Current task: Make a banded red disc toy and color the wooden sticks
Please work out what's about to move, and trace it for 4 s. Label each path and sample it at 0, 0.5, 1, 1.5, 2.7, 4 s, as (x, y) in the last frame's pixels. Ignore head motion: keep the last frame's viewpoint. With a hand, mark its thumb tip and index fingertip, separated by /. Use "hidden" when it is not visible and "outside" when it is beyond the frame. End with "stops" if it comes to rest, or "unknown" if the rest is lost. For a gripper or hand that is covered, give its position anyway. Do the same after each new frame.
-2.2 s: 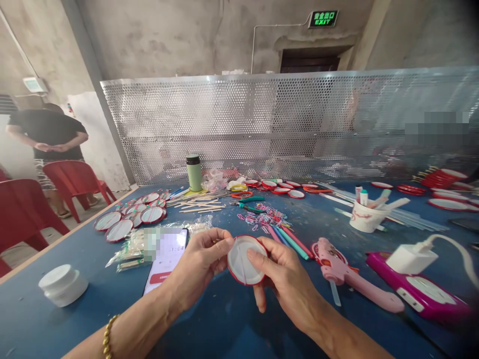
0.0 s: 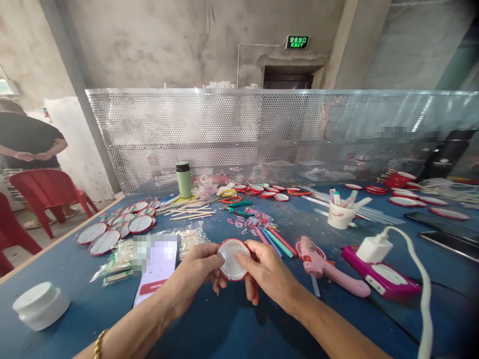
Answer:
red-rimmed white disc: (234, 259) (236, 276) (236, 275) (235, 286) stops
left hand: (232, 262)/(232, 267) (232, 273)/(234, 260) (227, 274)/(235, 261) (222, 271)/(230, 268) (245, 216)/(242, 216) (243, 223)/(240, 232)
right hand: (231, 250)/(236, 263) (244, 207)/(246, 207) unknown

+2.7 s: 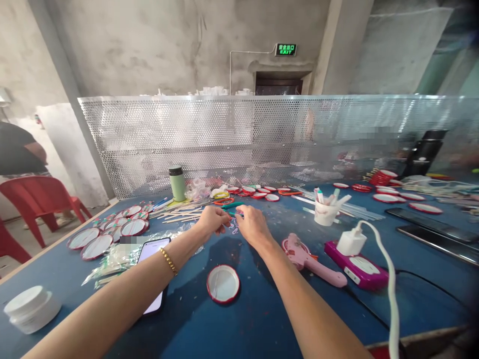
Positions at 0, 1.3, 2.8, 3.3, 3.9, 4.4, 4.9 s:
red-rimmed white disc: (223, 284) (223, 284) (226, 268) (227, 275) (228, 271) (224, 281) (223, 280)
red rubber band: (233, 216) (228, 210) (228, 261) (228, 271) hidden hidden hidden
left hand: (235, 216)/(232, 217) (229, 222)/(226, 230) (216, 278)/(225, 246) (215, 289)/(233, 249) (221, 269)/(220, 254) (223, 269)/(216, 281) (222, 268)/(213, 280)
right hand: (232, 213)/(233, 213) (230, 213)/(218, 216) (221, 280)/(214, 254) (222, 286)/(226, 269) (221, 270)/(218, 261) (218, 290)/(209, 255) (217, 290)/(209, 265)

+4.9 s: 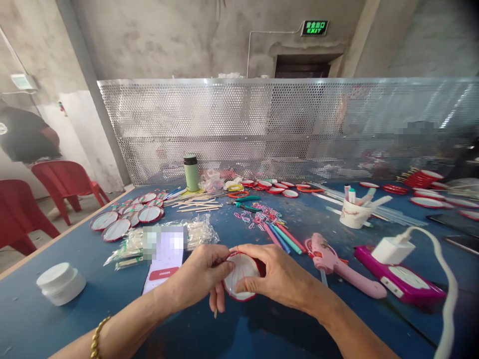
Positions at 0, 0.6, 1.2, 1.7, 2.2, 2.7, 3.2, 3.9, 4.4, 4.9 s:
red-rimmed white disc: (242, 276) (240, 270) (240, 270) (235, 258) (222, 238) (222, 237) (227, 242) (239, 271) (239, 281) (236, 277)
red rubber band: hidden hidden hidden (240, 244) (222, 238) (219, 238) (223, 242) (236, 271) (233, 280) (231, 275)
left hand: (243, 265)/(233, 276) (237, 259)/(239, 246) (235, 260)/(242, 248) (230, 247)/(236, 239) (220, 231)/(219, 221) (221, 230)/(217, 220) (227, 235)/(224, 225) (238, 258)/(236, 260) (239, 260)/(235, 274) (232, 257)/(232, 270)
right hand: (237, 286)/(228, 260) (230, 274)/(239, 268) (231, 275)/(239, 270) (238, 246)/(242, 265) (233, 253)/(238, 257) (234, 250)/(232, 256) (238, 256)/(233, 249) (244, 248)/(236, 250) (243, 252)/(237, 262) (245, 251)/(240, 256)

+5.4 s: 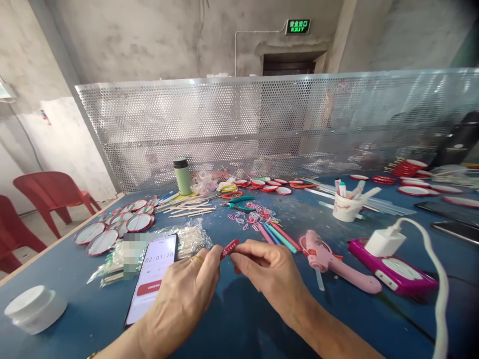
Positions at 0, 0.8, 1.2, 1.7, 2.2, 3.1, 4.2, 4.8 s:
red-rimmed white disc: (229, 249) (229, 253) (230, 254) (230, 255) (227, 264) (226, 268) stops
red rubber band: hidden hidden hidden hidden (224, 264) (225, 268) (224, 272) (224, 275)
left hand: (212, 265)/(225, 253) (211, 265)/(226, 256) (209, 267)/(226, 262) (209, 268)/(226, 263) (220, 255)/(218, 265) (225, 253)/(224, 245) (224, 255)/(221, 244) (225, 270)/(231, 273)
right hand: (228, 254)/(227, 266) (233, 252)/(237, 265) (235, 252)/(238, 264) (236, 253)/(240, 263) (239, 240)/(240, 253) (232, 245)/(225, 251) (233, 248)/(224, 251) (233, 250)/(224, 255)

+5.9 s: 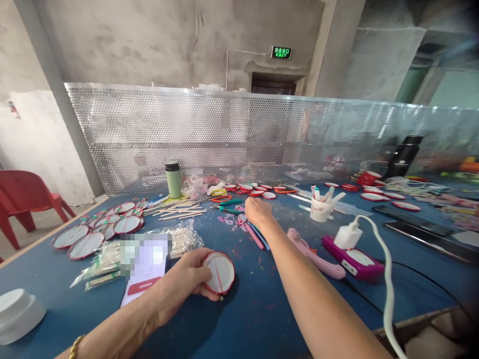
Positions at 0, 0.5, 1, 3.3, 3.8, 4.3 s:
red-rimmed white disc: (218, 273) (217, 275) (219, 276) (217, 282) stops
red rubber band: (217, 276) (217, 279) (217, 282) (216, 285) stops
right hand: (242, 213)/(246, 206) (237, 217)/(241, 210) (252, 203)/(251, 206) (249, 209)/(253, 207) (251, 207)/(254, 204) (253, 201)/(257, 198)

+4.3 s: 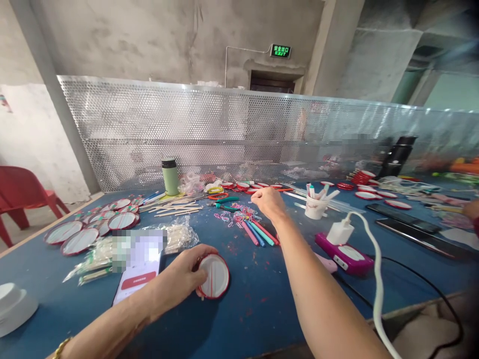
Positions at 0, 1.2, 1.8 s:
small rubber band: hidden (244, 208) (217, 253)
left hand: (207, 276)/(219, 257) (205, 277)/(217, 253) (218, 252)/(217, 259)
right hand: (250, 197)/(254, 194) (238, 206)/(241, 201) (219, 258)/(218, 255)

